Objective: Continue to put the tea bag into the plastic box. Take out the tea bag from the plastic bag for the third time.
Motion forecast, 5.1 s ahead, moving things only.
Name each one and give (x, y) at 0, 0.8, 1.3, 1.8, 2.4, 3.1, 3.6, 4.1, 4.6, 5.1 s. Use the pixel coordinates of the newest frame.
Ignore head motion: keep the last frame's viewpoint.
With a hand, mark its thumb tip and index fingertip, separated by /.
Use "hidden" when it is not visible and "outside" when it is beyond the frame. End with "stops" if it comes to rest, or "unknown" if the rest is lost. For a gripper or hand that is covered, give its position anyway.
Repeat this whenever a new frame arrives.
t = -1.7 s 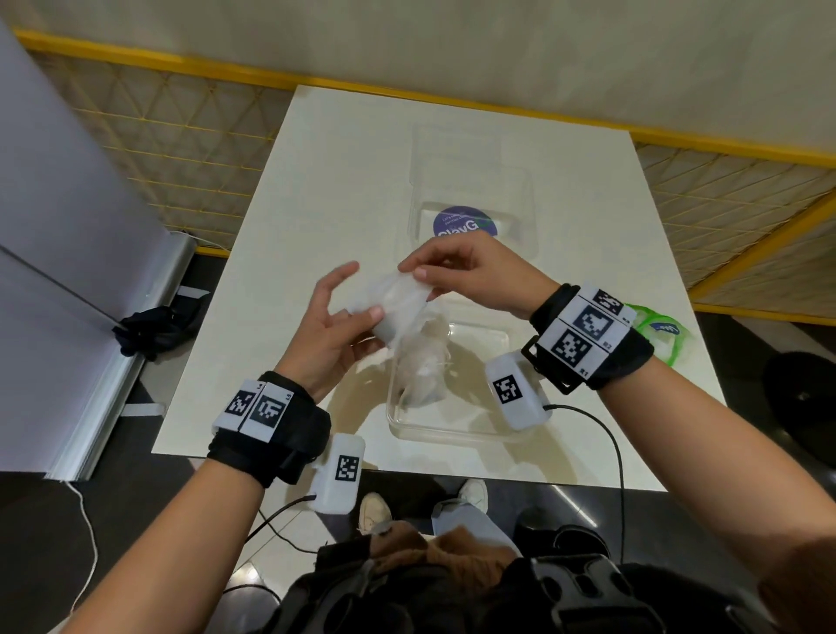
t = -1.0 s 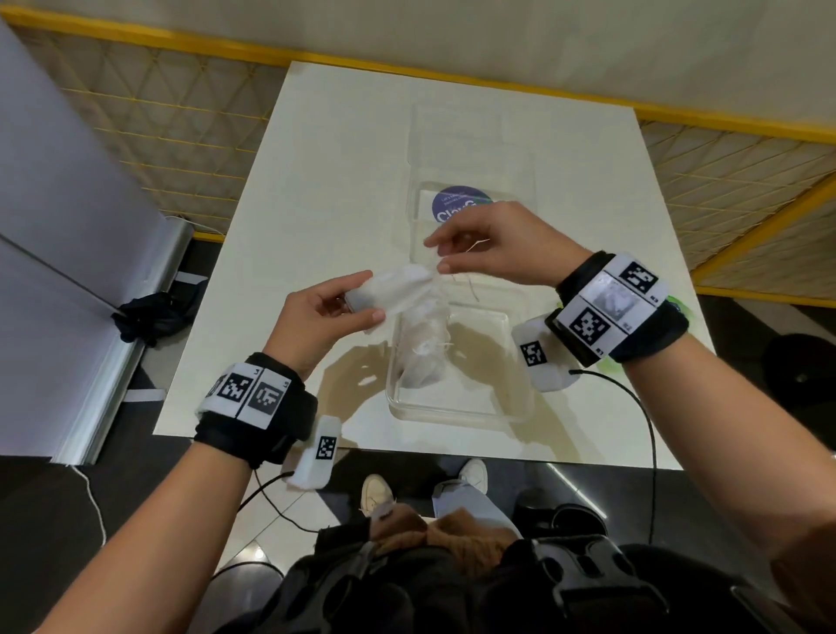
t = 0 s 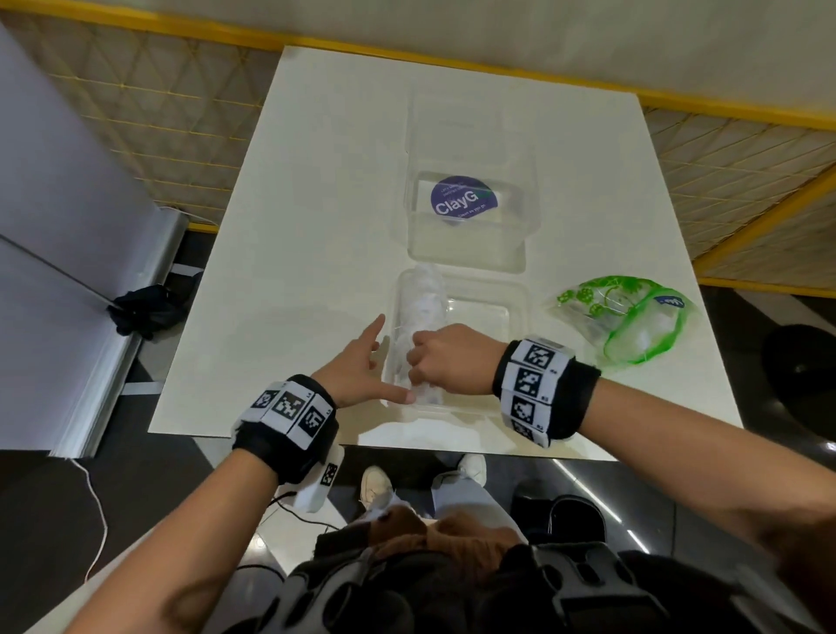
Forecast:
green and clear plastic bag: (627, 318) (627, 318) (627, 318) (627, 318) (632, 303) (645, 299) (648, 322) (634, 319) stops
small bunch of white tea bags: hidden hidden hidden hidden hidden (637, 299) (706, 254) (672, 271) (517, 259) (416, 260)
left hand: (414, 398)/(382, 316) (420, 379)/(398, 350) (423, 372)/(398, 348) (459, 301)/(445, 240) (629, 322)/(621, 280) (613, 306)/(633, 267) (612, 319)/(625, 288) (655, 203)/(672, 238) (522, 271)/(531, 256) (414, 284)/(419, 266)
right hand: (450, 374)/(435, 381) (437, 399)/(447, 356) (428, 384)/(440, 346) (513, 337)/(512, 323) (647, 328)/(656, 297) (653, 306)/(645, 302) (703, 272)/(694, 271) (675, 293)/(656, 261) (530, 251)/(540, 231) (443, 244)/(437, 231)

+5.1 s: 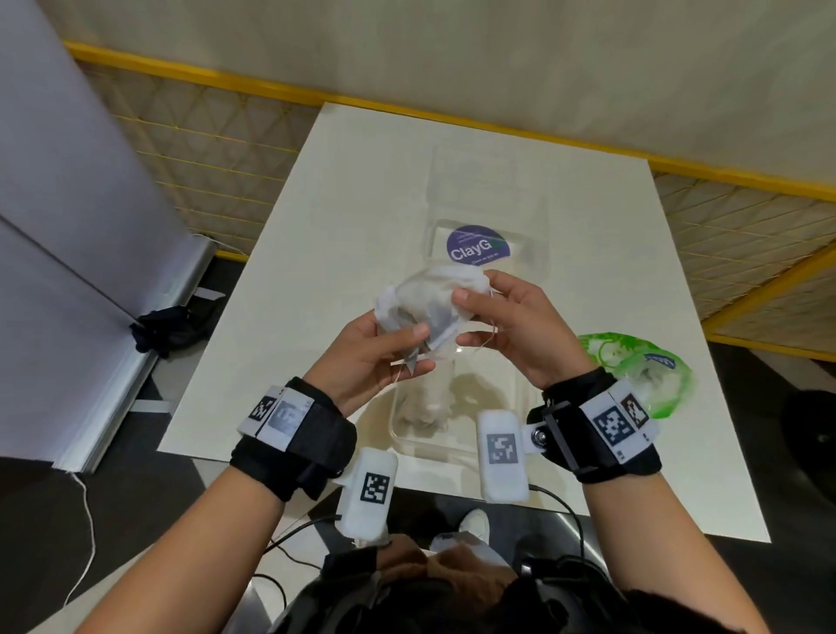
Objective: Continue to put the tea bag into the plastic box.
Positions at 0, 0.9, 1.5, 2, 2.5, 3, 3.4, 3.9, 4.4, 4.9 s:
small bunch of white tea bags: (428, 305) (414, 301) (456, 275) (424, 310) (431, 321) (426, 325) (373, 302) (412, 331) (397, 340) (408, 324)
left hand: (425, 327)/(431, 310) (414, 310)/(432, 296) (397, 287)/(412, 275) (404, 274)/(421, 278) (399, 307)/(414, 300) (402, 318)/(414, 277) (383, 282)/(384, 261) (388, 264)/(454, 298) (405, 294)/(438, 304) (374, 293)/(410, 300)
right hand: (455, 292)/(449, 280) (425, 282)/(429, 277) (478, 260)/(469, 250) (442, 312)/(433, 303) (452, 327)/(454, 322) (440, 321)/(436, 317) (481, 351)/(487, 341) (417, 323)/(420, 312) (399, 331)/(408, 300) (428, 309)/(428, 299)

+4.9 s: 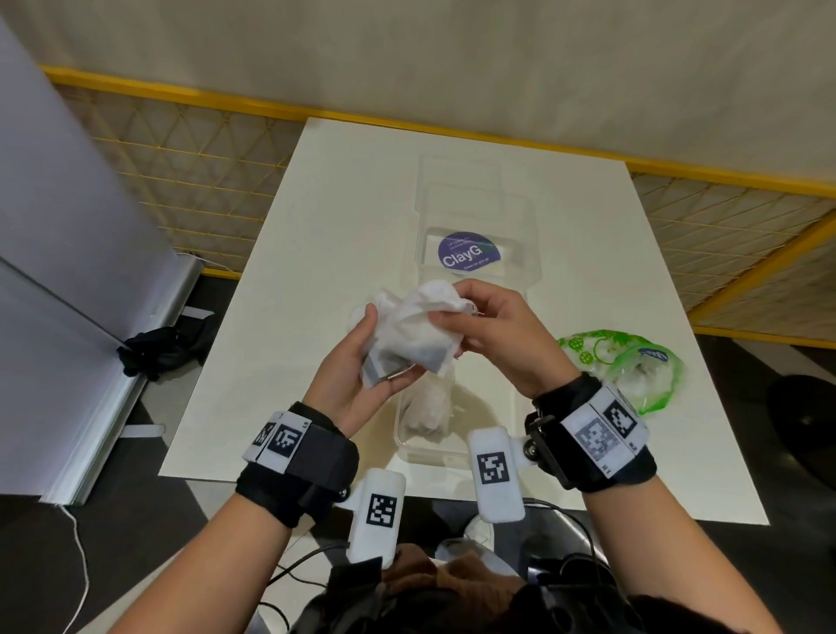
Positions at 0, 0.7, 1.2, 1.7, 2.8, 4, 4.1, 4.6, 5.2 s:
small bunch of white tea bags: (411, 332) (402, 335) (389, 345) (390, 339) (342, 379) (408, 337) (412, 336) (424, 328) (439, 328)
left hand: (376, 303)/(411, 308) (422, 341)/(426, 320) (405, 331)/(412, 312) (411, 361)/(398, 316) (350, 356)/(364, 349) (417, 344)/(430, 327) (416, 350)/(432, 329) (421, 333)/(421, 309) (424, 356)/(421, 301)
right hand: (431, 316)/(431, 306) (414, 322)/(408, 282) (424, 311)/(406, 306) (438, 315)/(418, 286) (478, 439)/(462, 438) (408, 339)/(422, 311) (412, 335)/(424, 309) (438, 304)/(428, 282) (448, 341)/(436, 304)

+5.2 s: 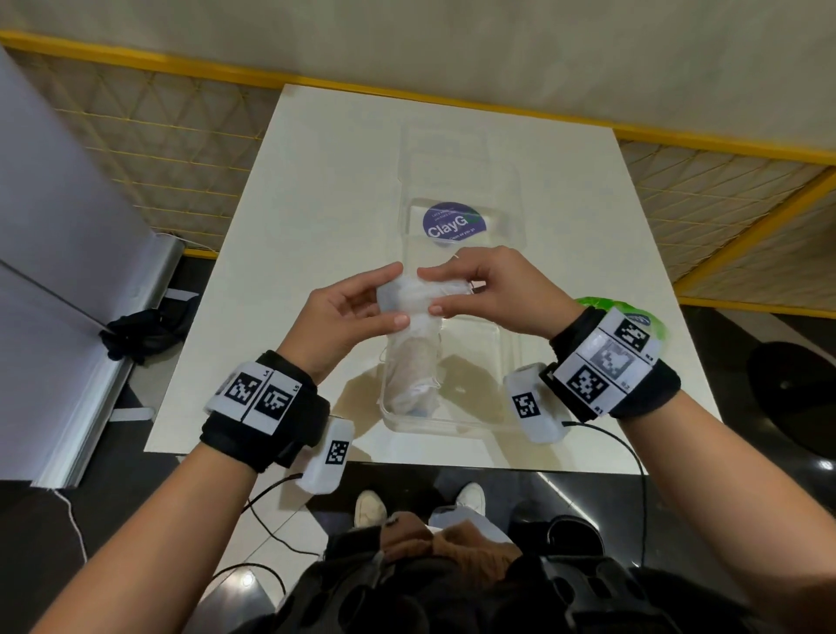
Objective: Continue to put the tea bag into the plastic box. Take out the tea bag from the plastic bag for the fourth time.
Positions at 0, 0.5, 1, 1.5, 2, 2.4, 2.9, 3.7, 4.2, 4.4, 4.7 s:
green and clear plastic bag: (634, 316) (634, 316) (634, 316) (634, 316) (634, 316) (634, 316) (634, 316) (634, 316) (664, 323) (666, 324) (691, 326)
small bunch of white tea bags: (421, 294) (457, 364) (413, 375) (410, 398) hidden hidden hidden hidden hidden hidden hidden
left hand: (405, 322)/(401, 267) (417, 399)/(441, 330) (407, 380)/(429, 353) (405, 373)/(426, 342) (412, 372)/(425, 340) (408, 370)/(411, 346) (390, 371)/(388, 344) (391, 324)/(389, 303) (621, 354)/(615, 336) (626, 365)/(612, 343) (602, 332)/(612, 322)
right hand: (429, 307)/(417, 270) (478, 352)/(469, 349) (471, 406)/(452, 399) (448, 418)/(436, 414) (438, 425)/(415, 423) (445, 382)/(442, 357) (427, 401)/(427, 386) (480, 340)/(465, 326) (663, 337)/(656, 324) (637, 354)/(621, 341) (655, 333)/(642, 313)

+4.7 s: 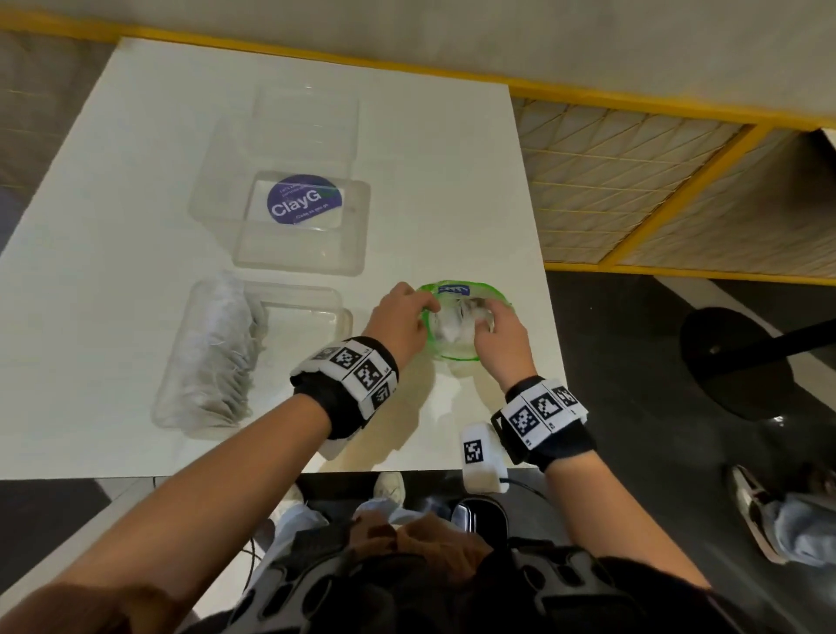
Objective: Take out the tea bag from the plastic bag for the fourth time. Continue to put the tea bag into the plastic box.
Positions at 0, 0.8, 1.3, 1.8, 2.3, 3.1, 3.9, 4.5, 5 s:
green and clear plastic bag: (458, 318) (445, 318) (441, 313) (439, 316) (439, 303) stops
tangled bunch of white tea bags: (456, 322) (438, 325) (438, 309) (438, 287) (445, 264) (264, 279) (46, 278) (34, 266) (60, 241)
left hand: (417, 321)/(435, 307) (416, 330)/(419, 291) (404, 320)/(412, 281) (396, 313)/(408, 279) (374, 251)/(375, 243) (269, 240)/(305, 231) (39, 228)/(44, 220) (0, 201)/(58, 185) (59, 191)/(141, 190)
right hand: (482, 317)/(477, 296) (448, 324)/(439, 317) (450, 314)/(445, 286) (451, 287)/(446, 269) (469, 268)/(463, 250) (280, 270)/(270, 237) (98, 279)/(80, 230) (81, 278)/(67, 190) (24, 239)/(27, 161)

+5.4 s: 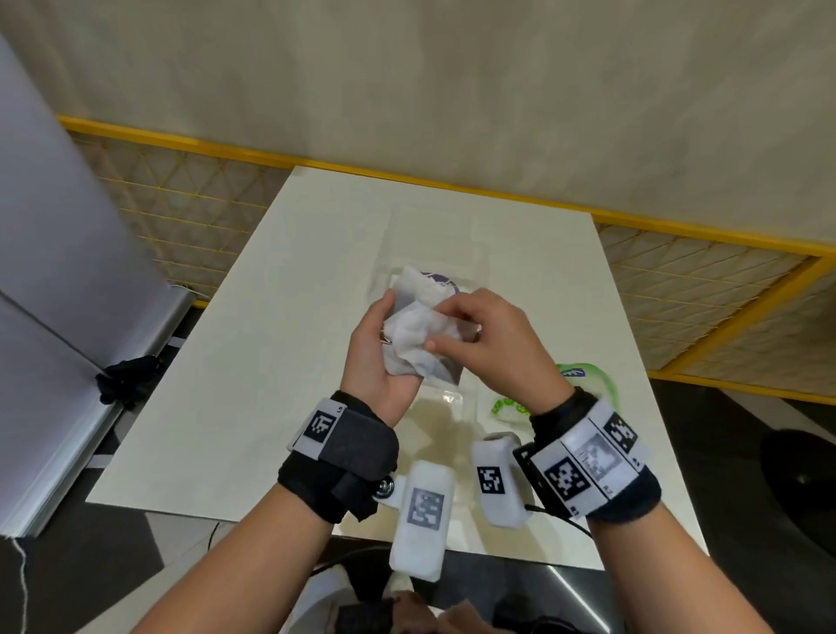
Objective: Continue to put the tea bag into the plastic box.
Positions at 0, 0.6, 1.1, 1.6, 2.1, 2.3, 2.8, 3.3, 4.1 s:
tangled bunch of white tea bags: (422, 329) (489, 317) (500, 334) (538, 363) (557, 358) (551, 354) (567, 390) (588, 388) (539, 381)
left hand: (394, 294)/(446, 302) (499, 286)/(516, 292) (485, 305)/(505, 298) (536, 321)/(559, 341) (542, 337)/(552, 338) (561, 328)/(551, 342) (591, 340)/(559, 357) (570, 358)/(566, 367) (526, 340)/(525, 324)
right hand: (426, 336)/(427, 312) (522, 322)/(500, 308) (561, 347)/(544, 337) (559, 353)/(555, 350) (603, 339)/(575, 327) (575, 343)/(553, 338) (587, 402)/(594, 401) (674, 406)/(623, 380) (624, 387)/(617, 378)

